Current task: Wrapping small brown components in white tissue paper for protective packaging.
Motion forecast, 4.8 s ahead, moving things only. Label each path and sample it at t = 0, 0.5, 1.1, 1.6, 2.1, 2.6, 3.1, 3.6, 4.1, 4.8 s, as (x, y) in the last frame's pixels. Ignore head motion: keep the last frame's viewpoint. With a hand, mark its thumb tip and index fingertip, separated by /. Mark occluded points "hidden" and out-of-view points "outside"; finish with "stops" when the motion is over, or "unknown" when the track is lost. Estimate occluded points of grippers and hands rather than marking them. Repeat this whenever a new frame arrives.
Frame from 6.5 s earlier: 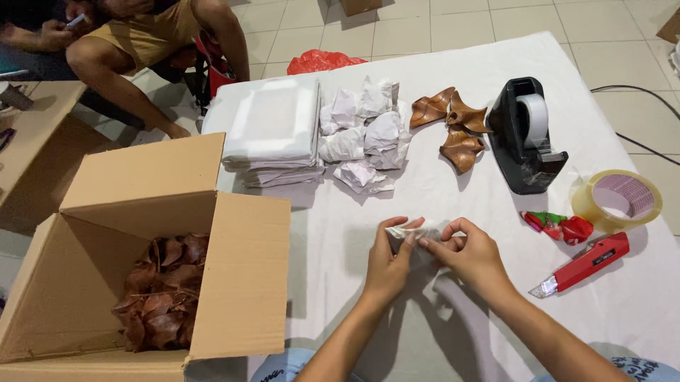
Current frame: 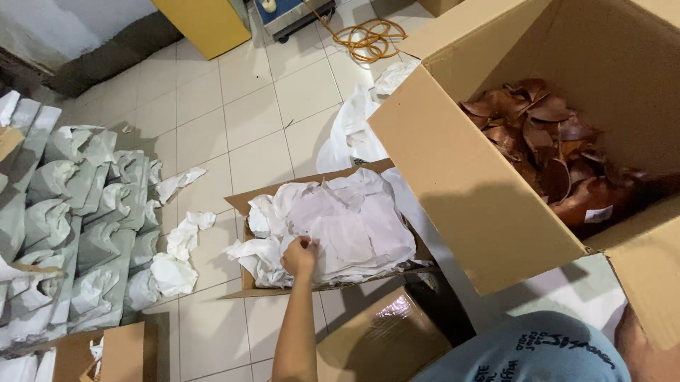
white tissue paper sheet: (342, 228) (338, 226) outside outside outside outside outside outside outside outside
left hand: (315, 242)/(311, 243) (295, 223)/(295, 229) (673, 380)/(673, 373) outside outside outside outside outside outside outside

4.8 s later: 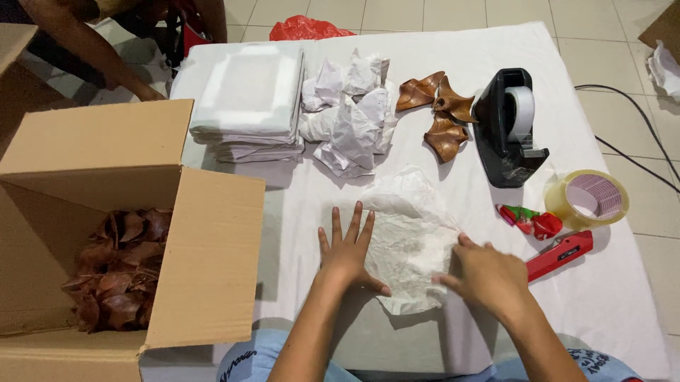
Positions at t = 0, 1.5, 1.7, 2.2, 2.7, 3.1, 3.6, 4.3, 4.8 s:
brown carved wooden piece: (445, 137) (445, 137) (445, 137) (445, 137) (445, 137) (445, 137) (445, 137) (447, 155) (401, 231)
left hand: (388, 297)/(369, 212) (417, 314)/(399, 224) (412, 319)/(398, 224) (393, 325)/(393, 226) (411, 251)/(377, 198) (374, 211)/(365, 188) (343, 193)/(353, 232) (375, 235)/(358, 211) (349, 227)/(347, 203)
right hand: (433, 279)/(451, 244) (405, 241)/(418, 205) (410, 245)/(435, 202) (422, 230)/(445, 197) (507, 200)/(510, 214) (508, 196)/(506, 202) (460, 182)/(458, 199) (450, 170)/(443, 178) (420, 257)/(413, 272)

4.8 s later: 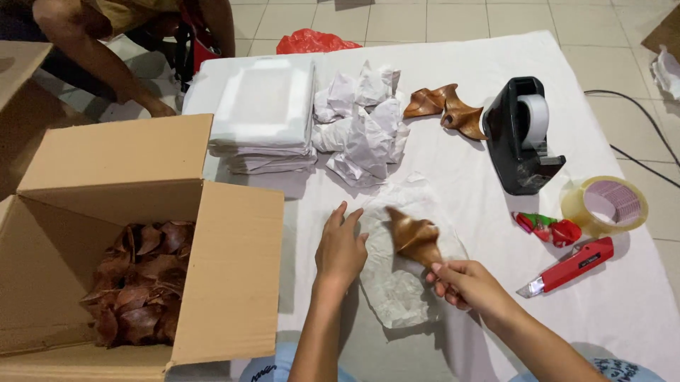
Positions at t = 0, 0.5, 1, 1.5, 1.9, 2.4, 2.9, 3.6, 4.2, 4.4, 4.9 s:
white tissue paper sheet: (406, 260) (406, 260) (413, 253) (409, 231) (411, 228) (412, 227) (420, 232) (422, 234) (418, 229) (414, 227) (413, 226)
brown carved wooden piece: (415, 238) (412, 249) (418, 251) (417, 237) hidden hidden hidden (415, 232) (399, 227) stops
left hand: (362, 234)/(359, 211) (371, 238)/(365, 204) (402, 261)/(413, 236) (406, 241)/(412, 236) (408, 252)/(399, 243) (406, 255)/(420, 238) (409, 257)/(419, 237) (409, 266)/(421, 239) (401, 268)/(423, 241) (398, 269)/(423, 244) (404, 273)/(423, 245)
right hand: (435, 264)/(428, 279) (442, 261)/(453, 275) (414, 313)/(412, 310) (425, 252)/(427, 243) (430, 236)/(437, 230) (434, 231)/(449, 230) (455, 229)/(460, 225) (456, 249)/(458, 238) (448, 257)/(443, 235) (442, 268)/(425, 256) (416, 275)/(426, 264)

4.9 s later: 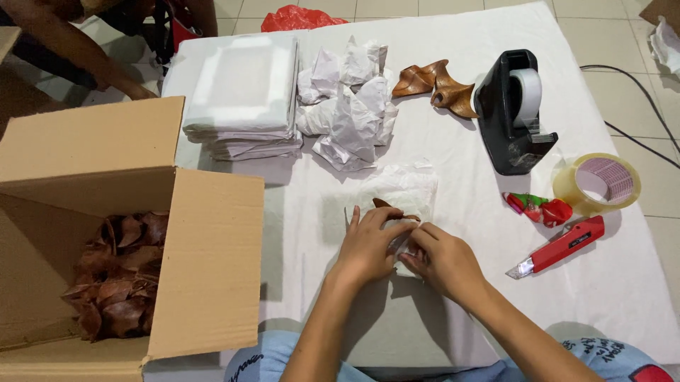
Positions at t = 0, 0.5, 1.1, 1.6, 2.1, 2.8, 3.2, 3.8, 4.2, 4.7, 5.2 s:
white tissue paper sheet: (402, 210) (402, 210) (407, 221) (406, 230) (397, 237) (392, 231) (391, 228) (394, 226) (399, 226) stops
brown carved wooden piece: (389, 209) (389, 209) (387, 210) (391, 215) (379, 223) hidden hidden hidden hidden hidden hidden
left hand: (393, 258)/(412, 229) (402, 271)/(414, 220) (401, 279)/(415, 227) (396, 271)/(414, 238) (383, 270)/(387, 252) (371, 249)/(380, 211) (365, 223)/(361, 231) (375, 248)/(364, 236) (375, 242)/(373, 241) (384, 236)/(385, 223) (389, 246)/(387, 218)
right hand: (406, 260)/(415, 248) (408, 255)/(413, 248) (425, 222)/(449, 203) (428, 230)/(421, 217) (417, 255)/(417, 254) (405, 262)/(405, 271) (405, 268)/(393, 265) (399, 268)/(385, 256) (398, 268)/(385, 252) (401, 263)/(390, 258) (404, 243)/(403, 223)

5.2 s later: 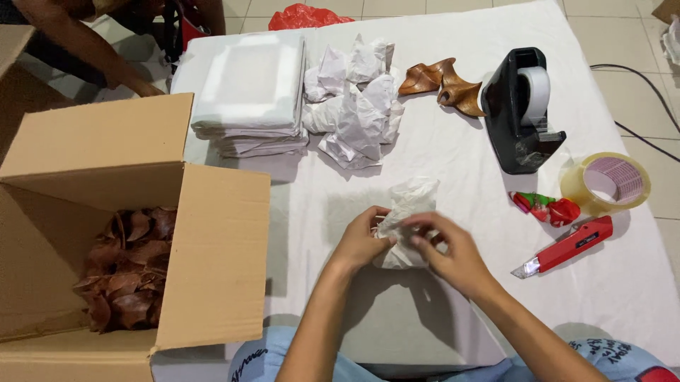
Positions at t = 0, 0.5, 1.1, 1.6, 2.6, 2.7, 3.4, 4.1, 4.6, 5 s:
white tissue paper sheet: (406, 223) (430, 237) (431, 233) (415, 239) (417, 231) (420, 232) (418, 225) (419, 225) (421, 212) (420, 214)
left hand: (393, 243)/(392, 215) (406, 254)/(417, 225) (412, 219)/(413, 216) (404, 217)/(403, 217) (404, 215)/(405, 210) (405, 215)/(406, 210) (404, 225)/(422, 217) (414, 242)/(411, 237) (418, 248)/(407, 233) (407, 243)/(400, 236)
right hand: (408, 239)/(408, 219) (428, 228)/(433, 208) (454, 193)/(451, 198) (439, 219)/(434, 197) (440, 230)/(434, 205) (440, 223)/(439, 205) (424, 229)/(426, 216) (436, 237)/(437, 236) (437, 241)/(433, 239) (436, 236)/(430, 235)

